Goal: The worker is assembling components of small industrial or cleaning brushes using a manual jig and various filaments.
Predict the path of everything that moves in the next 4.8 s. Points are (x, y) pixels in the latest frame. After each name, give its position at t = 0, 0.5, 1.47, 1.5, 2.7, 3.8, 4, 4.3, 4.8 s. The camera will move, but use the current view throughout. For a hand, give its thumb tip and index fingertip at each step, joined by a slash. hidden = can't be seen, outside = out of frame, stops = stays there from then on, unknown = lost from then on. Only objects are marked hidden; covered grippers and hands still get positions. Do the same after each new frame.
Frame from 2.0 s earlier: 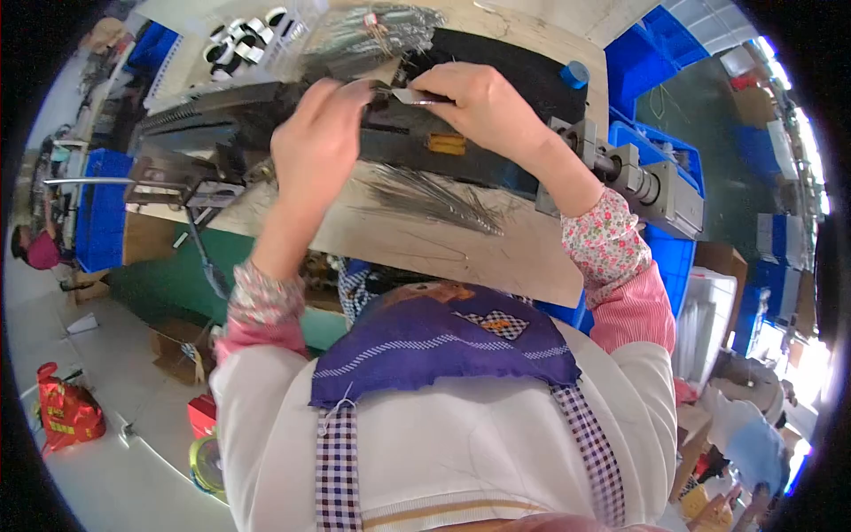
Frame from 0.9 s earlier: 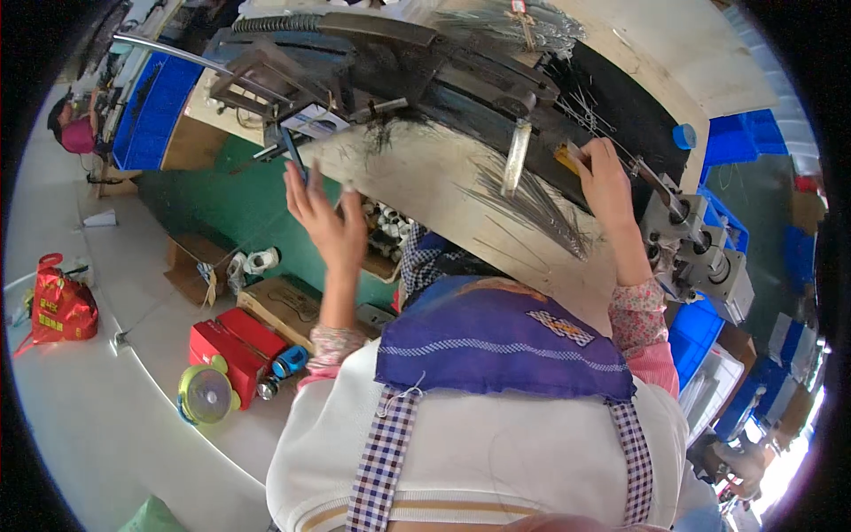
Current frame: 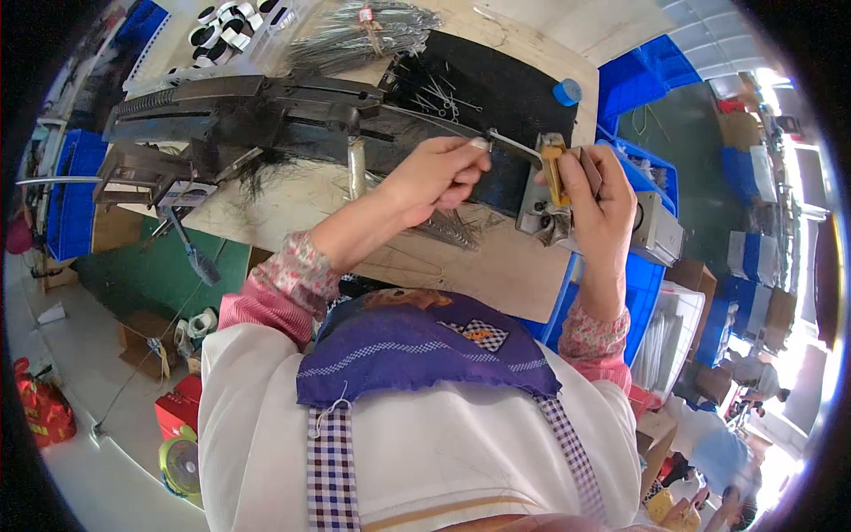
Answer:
small yellow bristle holder: (555, 173) (414, 112) (414, 113) (413, 111) (403, 103) (463, 154) stops
flat gray metal plate: (589, 170) (436, 103) (430, 110) (428, 110) hidden (438, 275) (466, 268) (484, 215) (471, 138)
silver clamp handle: (356, 168) (356, 168) (356, 168) (356, 168) (356, 168) (356, 168) (356, 168) (356, 168) (391, 156)
blue-handled lever: (202, 265) (202, 265) (202, 265) (202, 265) (202, 265) (151, 286) (184, 255) (198, 270) (198, 270)
U-shaped wire: hidden hidden hidden hidden hidden hidden hidden (439, 209) (412, 157)
left hand: (486, 149)/(486, 174) (425, 118)/(439, 136) (354, 109)/(429, 108) (352, 110)/(425, 107) (342, 88)/(409, 106) (160, 278)/(131, 271) (202, 250)/(168, 246) (434, 265)/(436, 229) (412, 171)/(421, 196)
right hand: (561, 159)/(564, 161) (442, 112)/(427, 100) (453, 113)/(440, 98) (450, 115)/(438, 103) (435, 129)/(430, 100) (434, 280)/(439, 268) (447, 276)/(458, 262) (449, 218)/(457, 199) (487, 137)/(469, 120)

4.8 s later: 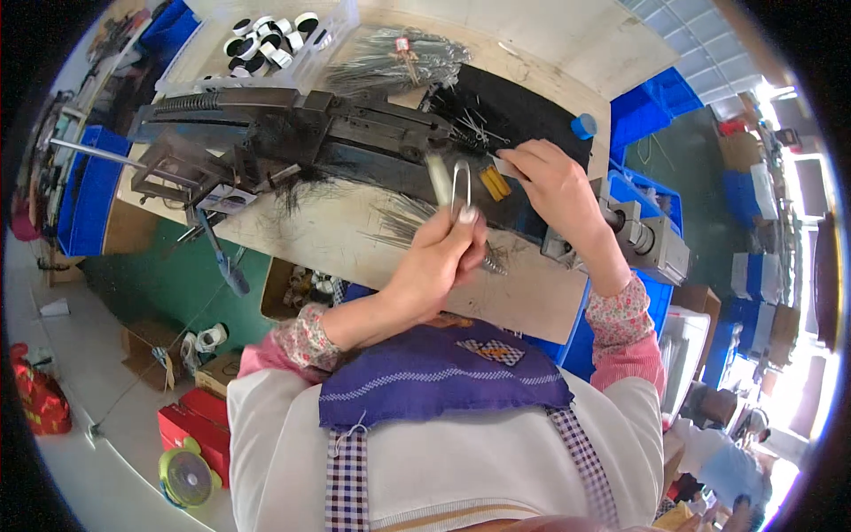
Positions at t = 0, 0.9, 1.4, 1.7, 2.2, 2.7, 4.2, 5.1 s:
small yellow bristle holder: (495, 182) (495, 182) (495, 182) (498, 181) (503, 180) (570, 240) hidden (464, 141)
flat gray metal plate: (509, 169) (506, 158) (450, 127) (435, 140) (515, 177) (597, 228) (454, 150) (485, 110)
silver clamp handle: (440, 181) (328, 161) (333, 164) (412, 192) (425, 196) stops
left hand: (461, 196)/(467, 220) (469, 162)/(465, 162) (343, 148)/(362, 165) (444, 200)/(438, 203) (270, 175)/(296, 185) (539, 184)/(530, 210) (422, 130)/(490, 145) (404, 123)/(473, 139)
right hand: (523, 168)/(508, 152) (502, 167)/(508, 154) (446, 136)/(452, 121) (440, 149)/(441, 137) (503, 177)/(513, 162) (572, 219)/(581, 220) (484, 168)/(466, 139) (504, 131)/(500, 112)

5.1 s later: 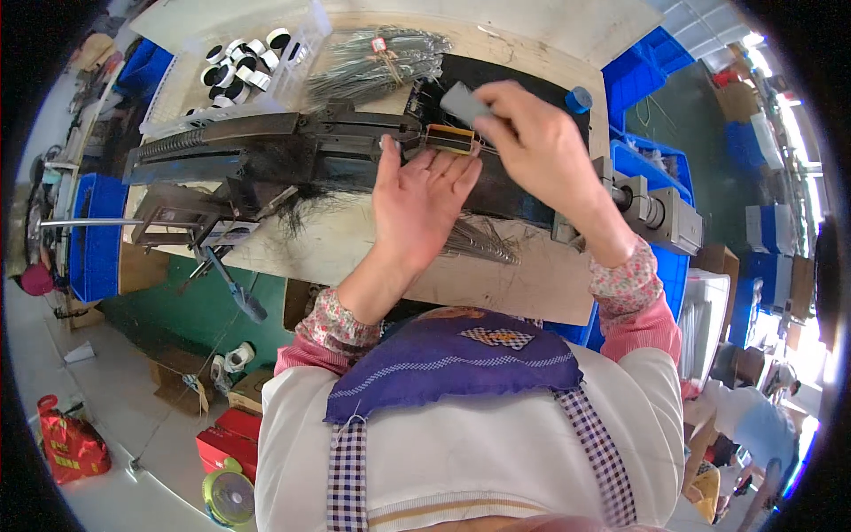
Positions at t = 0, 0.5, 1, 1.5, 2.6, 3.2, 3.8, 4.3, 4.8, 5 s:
small yellow bristle holder: (451, 138) (446, 138) (487, 180) (493, 181) (493, 181) (493, 181) (493, 181) (493, 181) (491, 165) (490, 205)
flat gray metal plate: (465, 105) (474, 197) (476, 253) (488, 264) (487, 150) (462, 97) (460, 125) (421, 136) (495, 153) (503, 200)
silver clamp handle: (419, 201) (419, 201) (419, 201) (419, 201) (414, 182) (332, 178) (375, 184) (416, 192) (413, 198) (413, 198)
blue-handled lever: (247, 302) (247, 302) (247, 302) (201, 317) (243, 308) stops
U-shaped wire: hidden hidden hidden hidden (433, 168) (488, 205) hidden hidden hidden hidden
left hand: (387, 130)/(459, 135) (395, 124)/(442, 138) (450, 193)/(463, 183) (210, 307)/(172, 309) (441, 209)/(451, 218) (466, 219)/(467, 215) (401, 130)/(412, 116) (433, 198)/(426, 194) (271, 199)/(287, 206) (276, 211)/(293, 216)
right hand: (489, 123)/(481, 104) (474, 166)/(476, 145) (483, 257)/(485, 248) (480, 271)/(488, 260) (508, 159)/(507, 148) (486, 111)/(490, 103) (456, 137)/(453, 121) (428, 142)/(428, 130) (502, 164)/(504, 155) (496, 194)/(510, 191)

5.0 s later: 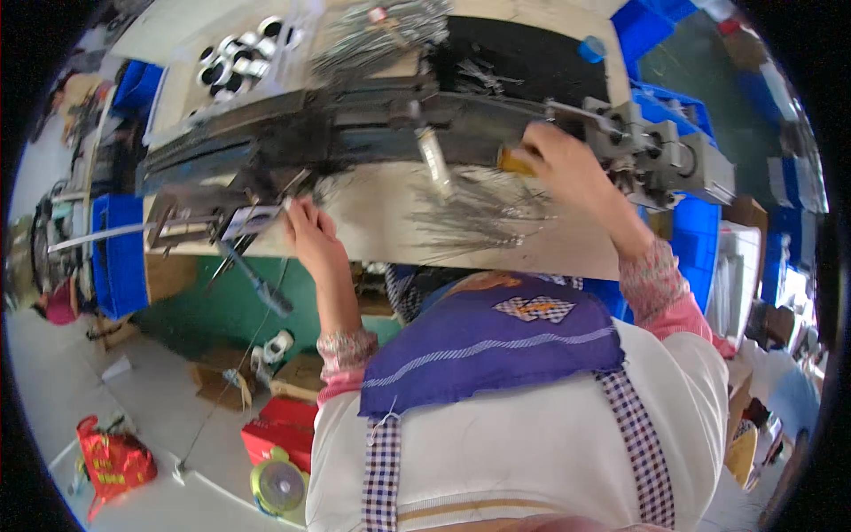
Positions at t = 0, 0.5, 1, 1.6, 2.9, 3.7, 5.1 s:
small yellow bristle holder: (515, 162) (611, 183) (488, 105) (470, 97) (449, 88) (513, 132) (513, 132)
flat gray metal plate: (528, 156) (642, 164) (491, 76) (491, 52) hidden (543, 244) (465, 120)
left hand: (293, 196)/(312, 198) (496, 105)/(505, 126) (466, 100)/(484, 115) (411, 89)/(493, 87) (385, 94)/(453, 93) (422, 265)/(409, 204) (447, 163)/(463, 179)
right hand: (520, 150)/(534, 146) (617, 158)/(614, 151) (486, 93)/(491, 98) (516, 71)/(498, 54) (488, 114)/(477, 89) (545, 253)/(542, 235) (497, 122)/(496, 113)

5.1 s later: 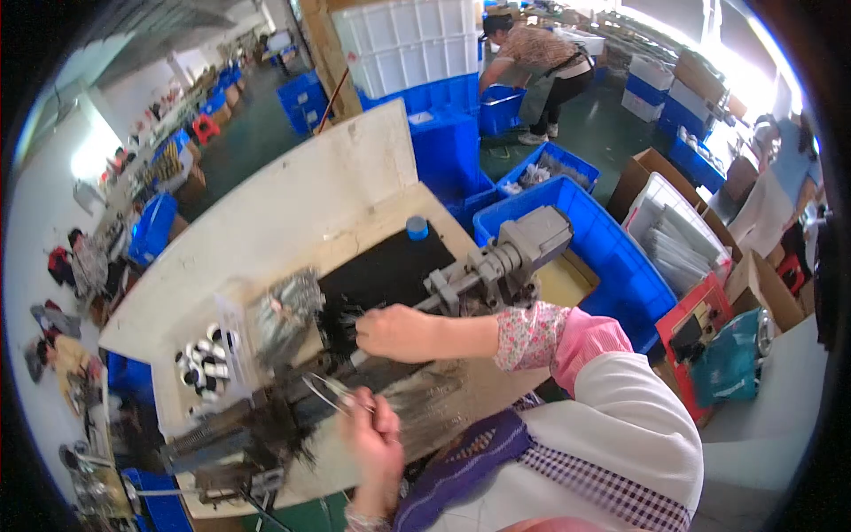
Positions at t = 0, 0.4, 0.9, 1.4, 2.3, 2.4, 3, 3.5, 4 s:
small yellow bristle holder: (387, 346) (387, 346) (387, 346) (392, 343) (398, 338) (403, 342) (441, 312) (363, 300) (359, 333)
flat gray metal plate: (359, 356) (363, 338) (379, 325) (337, 339) (391, 334) (398, 333) (450, 291) (392, 297) (346, 302)
silver clamp handle: (295, 421) (295, 421) (295, 421) (298, 419) (350, 398) stops
blue-handled lever: (302, 524) (302, 524) (302, 524) (302, 524) (286, 511) (302, 518) stops
U-shaped wire: (324, 390) (323, 455) hidden hidden hidden hidden hidden hidden hidden
left hand: (352, 397)/(368, 401) (311, 458)/(330, 453) (375, 344)/(372, 349) (313, 403)/(327, 403) (298, 501)/(288, 503) (296, 464)/(307, 462) (389, 339)/(403, 352) (356, 346)/(368, 349) (346, 341)/(373, 332)
right hand: (379, 344)/(375, 339) (383, 331)/(379, 329) (384, 333)/(375, 321) (335, 350)/(332, 338) (405, 332)/(394, 320) (410, 334)/(399, 323) (428, 306)/(433, 306) (373, 289)/(357, 288) (352, 324)/(348, 325)

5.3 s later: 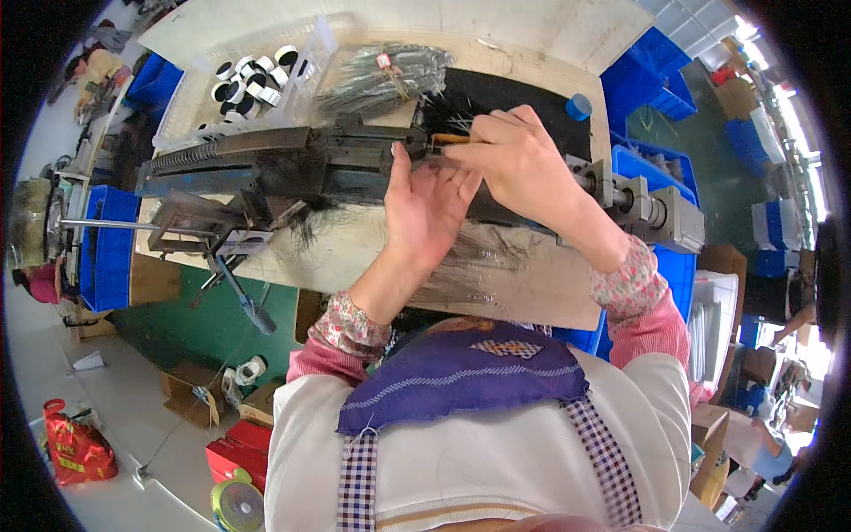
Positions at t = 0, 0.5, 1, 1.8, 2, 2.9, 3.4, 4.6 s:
small yellow bristle holder: (449, 140) (439, 149) (459, 165) (480, 188) stops
flat gray metal plate: (440, 161) hidden hidden (511, 248) (556, 256) (508, 199) (474, 164) (465, 148)
silver clamp handle: (415, 210) (415, 210) (415, 210) (415, 210) (415, 210) (405, 199) (422, 193) (422, 193)
left hand: (396, 144)/(462, 144) (371, 166)/(444, 158) (431, 162)/(453, 158) (368, 202)/(351, 159) (344, 200)/(319, 154) (415, 214)/(422, 224) (362, 235)/(388, 240) (418, 159)/(429, 152)
right hand: (477, 165)/(455, 154) (474, 177)/(477, 152) (503, 251)/(499, 224) (500, 263)/(508, 246) (546, 268)/(549, 252) (466, 171)/(465, 164) (494, 169)/(490, 160) (460, 158)/(459, 143)

